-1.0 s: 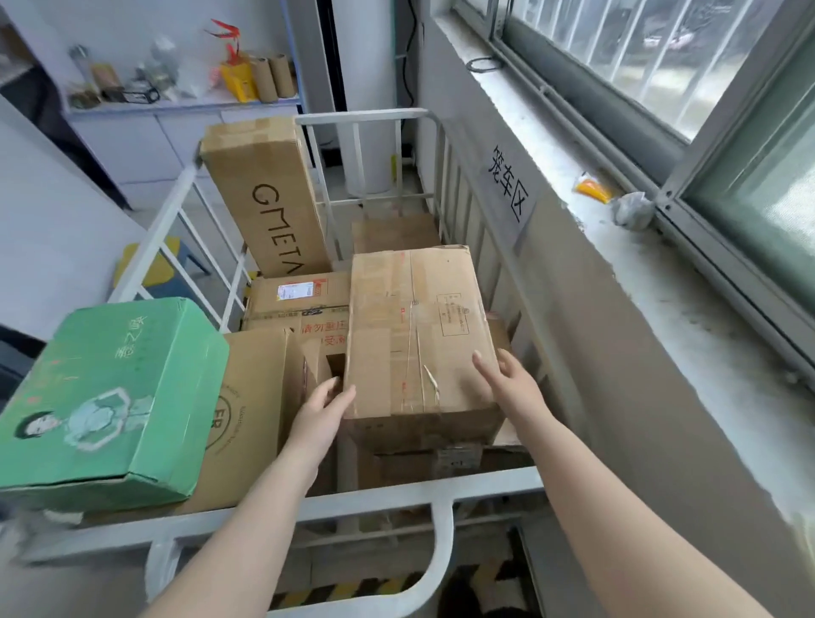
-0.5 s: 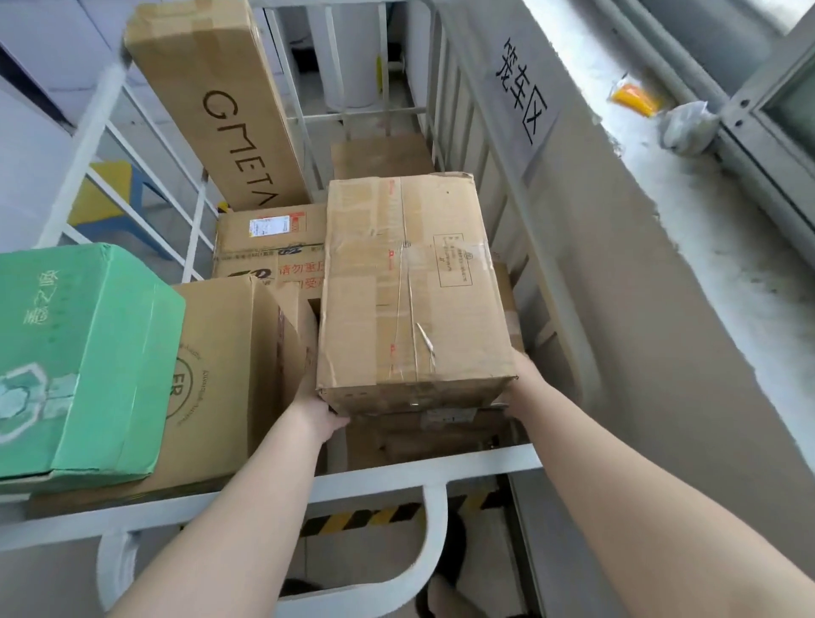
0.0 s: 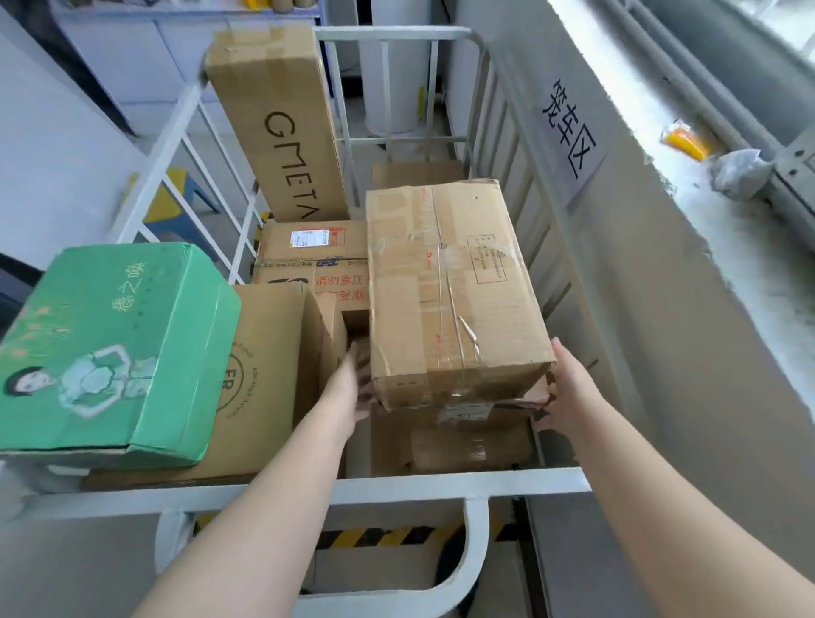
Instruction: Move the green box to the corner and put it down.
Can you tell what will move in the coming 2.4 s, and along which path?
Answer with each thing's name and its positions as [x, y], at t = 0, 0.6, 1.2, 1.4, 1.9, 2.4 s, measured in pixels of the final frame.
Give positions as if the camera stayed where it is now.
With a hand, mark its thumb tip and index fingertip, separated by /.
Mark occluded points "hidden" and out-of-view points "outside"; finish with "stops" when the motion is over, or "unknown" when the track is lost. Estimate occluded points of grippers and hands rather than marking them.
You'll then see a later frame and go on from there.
green printed box: [117, 350] [117, 350] [177, 310] [192, 304] [194, 302] [191, 285]
brown cardboard box with round logo: [242, 380] [242, 380] [242, 380] [242, 380] [233, 428] [241, 408]
left hand: [356, 336]/[370, 357] outside [61, 377]/[51, 349] [69, 366]/[70, 348] [125, 423]/[102, 415] [123, 405]/[115, 390]
right hand: [546, 334]/[535, 363] [147, 393]/[229, 329] [135, 384]/[209, 325] [163, 364]/[239, 324] [215, 426]/[290, 397] [246, 409]/[296, 371]

